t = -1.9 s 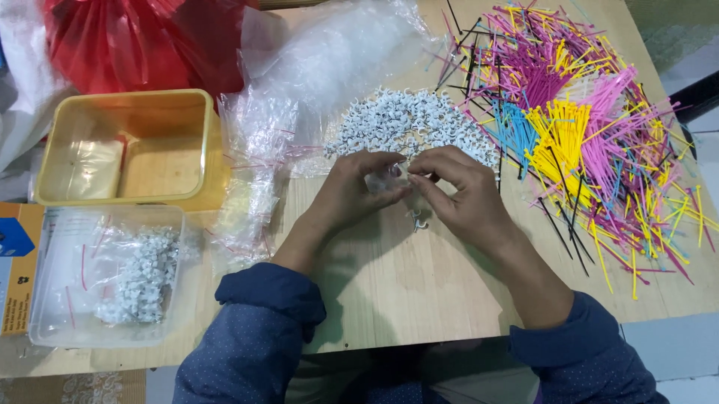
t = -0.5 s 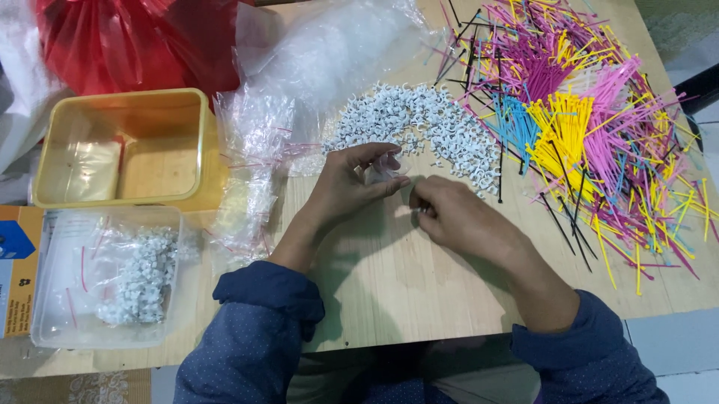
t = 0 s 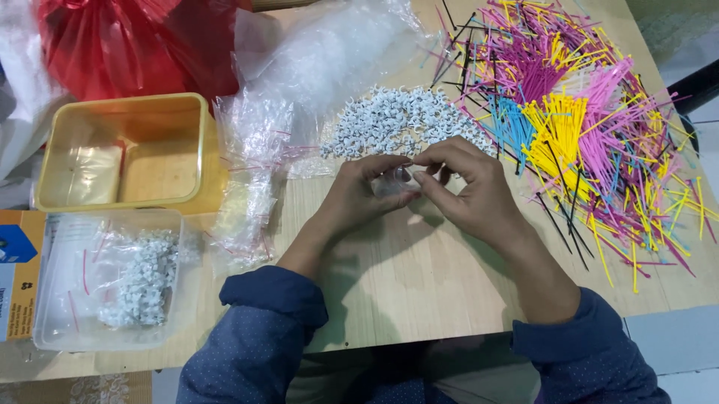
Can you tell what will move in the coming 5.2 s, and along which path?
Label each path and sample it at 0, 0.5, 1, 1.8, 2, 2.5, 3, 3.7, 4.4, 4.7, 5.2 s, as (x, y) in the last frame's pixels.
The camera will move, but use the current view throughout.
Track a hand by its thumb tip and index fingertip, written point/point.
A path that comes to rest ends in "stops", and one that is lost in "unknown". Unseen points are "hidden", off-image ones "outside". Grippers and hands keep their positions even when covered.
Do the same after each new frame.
small clear zip bag of cable clips: (392, 181) (389, 182) (387, 196) (149, 287) hidden hidden hidden hidden hidden hidden hidden
left hand: (418, 198)/(415, 159) (397, 174)/(384, 152) (386, 179)/(387, 163) (115, 260)/(89, 241) (107, 275)/(43, 265) (383, 205)/(385, 176) (409, 184)/(411, 174) (418, 204)/(422, 195) (421, 225)/(414, 216) (405, 198)/(417, 189) (410, 193)/(416, 188)
right hand: (416, 176)/(415, 160) (400, 205)/(392, 160) (382, 218)/(390, 179) (159, 248)/(136, 221) (218, 245)/(203, 231) (441, 190)/(438, 171) (426, 183)/(417, 168) (444, 198)/(439, 187) (445, 203)/(439, 197) (447, 192)/(446, 180) (441, 185)/(437, 183)

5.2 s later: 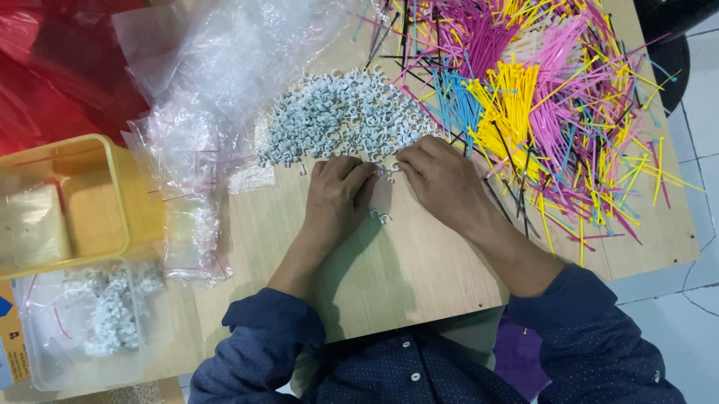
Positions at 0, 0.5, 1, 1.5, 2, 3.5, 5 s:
left hand: (370, 175)/(375, 170) (361, 173)/(369, 167) (377, 206)/(372, 200) (373, 203)/(370, 194) (372, 203)/(371, 193) (364, 204)/(369, 193) (362, 209)/(366, 193)
right hand: (401, 163)/(399, 160) (403, 162)/(399, 159) (404, 168)/(407, 160) (404, 170)/(404, 156) (408, 158)/(404, 152) (395, 172)/(398, 172) (414, 175)/(415, 164)

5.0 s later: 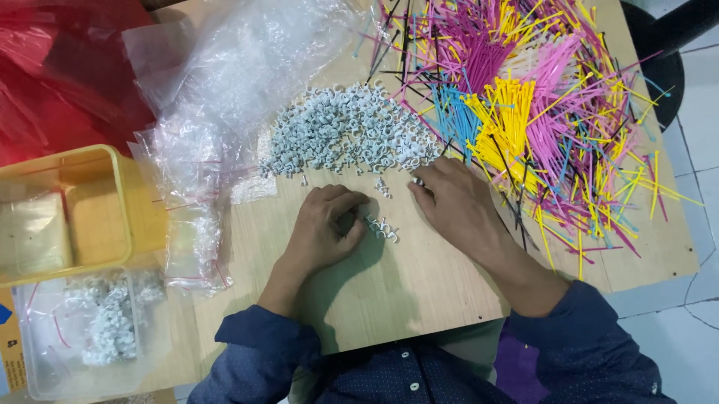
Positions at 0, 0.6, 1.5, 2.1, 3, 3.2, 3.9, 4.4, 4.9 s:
left hand: (363, 219)/(367, 203) (362, 219)/(368, 203) (372, 171)/(375, 156) (376, 173)/(380, 160) (365, 228)/(365, 217) (361, 230)/(365, 215) (358, 170)/(358, 153) (363, 149)/(364, 143) (356, 151)/(361, 142)
right hand: (414, 186)/(415, 176) (402, 196)/(395, 191) (389, 165)/(383, 156) (406, 146)/(393, 141) (390, 210)/(374, 206) (395, 209)/(384, 207) (396, 175)/(396, 155) (376, 154)/(372, 147) (382, 161)/(374, 152)

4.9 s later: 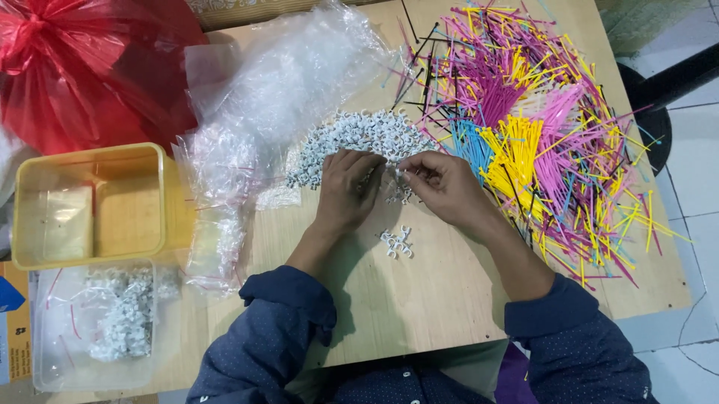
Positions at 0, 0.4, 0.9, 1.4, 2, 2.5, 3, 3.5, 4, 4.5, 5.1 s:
left hand: (381, 166)/(386, 159) (390, 230)/(389, 224) (385, 169)/(391, 155) (387, 165)/(386, 156) (389, 173)/(398, 162) (395, 179)/(402, 172) (395, 174)/(394, 168) (396, 173)/(396, 166) (390, 169)/(400, 159) (396, 165)/(396, 163) (400, 171)/(402, 165)
right hand: (405, 177)/(398, 168) (404, 217)/(394, 217) (401, 168)/(395, 155) (412, 153)/(402, 147) (424, 178)/(409, 166) (428, 175)/(415, 164) (427, 179)/(415, 168) (426, 180)/(414, 169) (430, 182)/(417, 171) (409, 231)/(399, 226) (421, 179)/(412, 159)

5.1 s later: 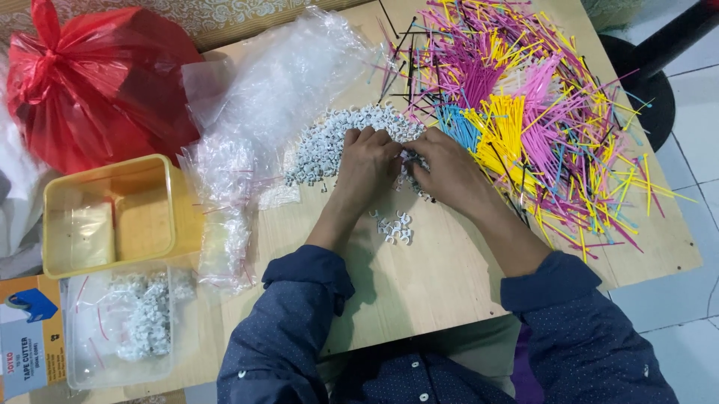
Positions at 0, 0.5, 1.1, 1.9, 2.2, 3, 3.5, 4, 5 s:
left hand: (395, 161)/(397, 154) (397, 153)/(397, 149) (394, 170)/(396, 165) (367, 238)/(371, 214) (373, 251)/(376, 213) (396, 179)/(399, 158) (394, 167)/(394, 164) (401, 178)/(398, 167) (398, 159)/(399, 158)
right hand: (415, 166)/(404, 147) (414, 154)/(401, 141) (405, 167)/(402, 166) (412, 239)/(401, 219) (399, 237)/(390, 216) (411, 188)/(411, 170) (412, 177)/(412, 173) (407, 175)/(405, 163) (405, 165)/(401, 155)

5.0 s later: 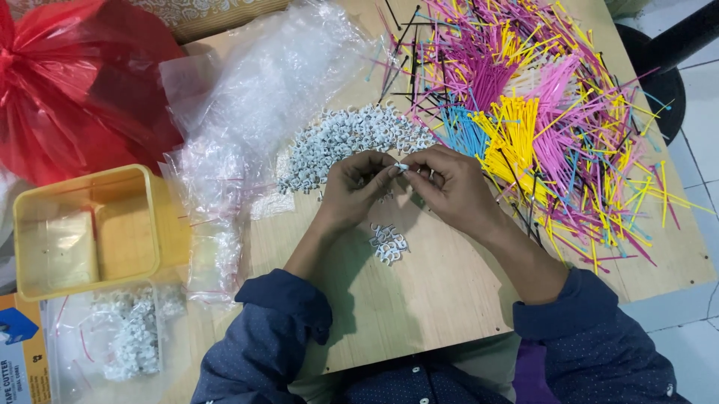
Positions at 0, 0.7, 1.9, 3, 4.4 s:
left hand: (401, 168)/(401, 167) (379, 217)/(382, 207) (369, 228)/(361, 212) (378, 176)/(381, 171) (382, 267)/(368, 225)
right hand: (408, 174)/(403, 163) (399, 223)/(392, 221) (437, 166)/(431, 152) (393, 164)/(391, 158) (397, 207)/(392, 205)

